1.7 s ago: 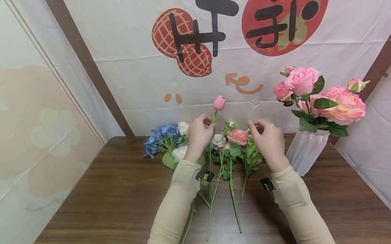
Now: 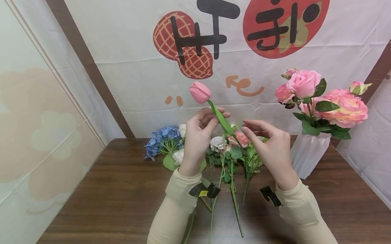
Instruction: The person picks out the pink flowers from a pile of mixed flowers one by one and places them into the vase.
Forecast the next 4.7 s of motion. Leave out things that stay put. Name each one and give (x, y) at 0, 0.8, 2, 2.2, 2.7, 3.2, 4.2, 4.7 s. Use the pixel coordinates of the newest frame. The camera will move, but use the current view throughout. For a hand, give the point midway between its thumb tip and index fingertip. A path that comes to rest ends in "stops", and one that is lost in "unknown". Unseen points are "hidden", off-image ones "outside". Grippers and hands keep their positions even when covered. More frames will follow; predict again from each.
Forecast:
pink tulip: (217, 113) (223, 114) (261, 86) (271, 80) (279, 67) (270, 66) (275, 66) (267, 66)
left hand: (214, 113) (223, 117) (172, 126) (164, 130) (148, 135) (142, 136) stops
right hand: (235, 125) (230, 132) (266, 106) (276, 101) (284, 92) (280, 91) (283, 86) (277, 81)

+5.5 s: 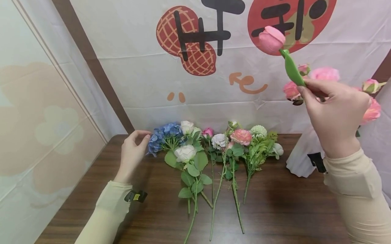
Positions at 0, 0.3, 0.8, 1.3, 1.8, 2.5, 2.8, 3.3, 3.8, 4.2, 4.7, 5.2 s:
pink tulip: (288, 60) (296, 62) (292, 75) (301, 83) (305, 87) (309, 85) (301, 88) (300, 91) (305, 95) (308, 103) (303, 108) (308, 108)
left hand: (142, 134) (143, 134) (142, 134) (139, 140) (137, 144) (128, 148) (125, 150) stops
right hand: (293, 81) (295, 85) (297, 95) (305, 106) (311, 110) (307, 102) (302, 94) (300, 94) (308, 103) (311, 111) (308, 116) (308, 118)

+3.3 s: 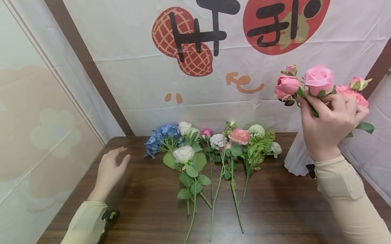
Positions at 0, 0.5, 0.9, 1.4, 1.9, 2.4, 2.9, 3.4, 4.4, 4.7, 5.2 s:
pink tulip: (296, 90) (301, 94) (305, 101) (300, 107) (305, 106) stops
magenta rose: (207, 136) (207, 136) (207, 136) (207, 136) (207, 136) (207, 136) (207, 136) (207, 136) (209, 134) (210, 133) (208, 125)
right hand: (296, 93) (304, 101) (307, 110) (304, 115) (305, 116) (264, 128) (245, 129) (236, 130) (234, 129) (237, 127) (236, 126)

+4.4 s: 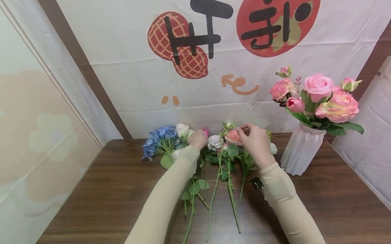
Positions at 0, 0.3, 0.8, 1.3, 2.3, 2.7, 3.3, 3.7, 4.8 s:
magenta rose: (206, 136) (206, 135) (204, 126) (200, 122) (205, 119) (207, 120) (213, 119) (229, 115) (252, 100)
left hand: (196, 139) (197, 139) (198, 128) (193, 119) (199, 113) (200, 114) (200, 117) (182, 125) (168, 128)
right hand: (230, 129) (232, 128) (232, 127) (229, 123) (207, 126) (207, 125) (214, 124) (235, 117) (260, 106)

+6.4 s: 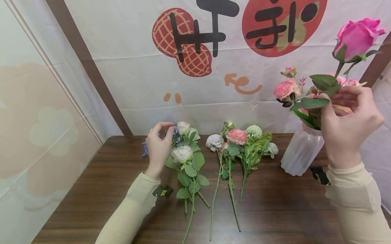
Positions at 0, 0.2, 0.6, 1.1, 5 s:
magenta rose: (336, 75) (337, 78) (345, 79) (363, 81) hidden
right hand: (326, 89) (327, 90) (330, 93) (341, 92) unknown

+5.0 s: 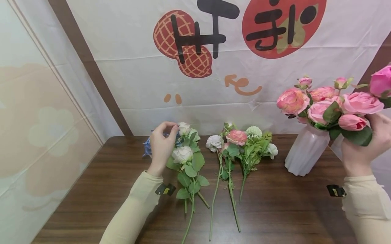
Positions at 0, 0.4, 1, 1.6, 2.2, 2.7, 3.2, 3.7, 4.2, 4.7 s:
peach-pink peony stem: (233, 149) (233, 149) (233, 149) (233, 149) (232, 150) (232, 147) (228, 140) (219, 129) (212, 121) (206, 119)
left hand: (170, 125) (183, 125) (201, 130) (218, 149) (223, 157) (220, 161) (216, 153) (212, 138) (206, 129) (203, 118)

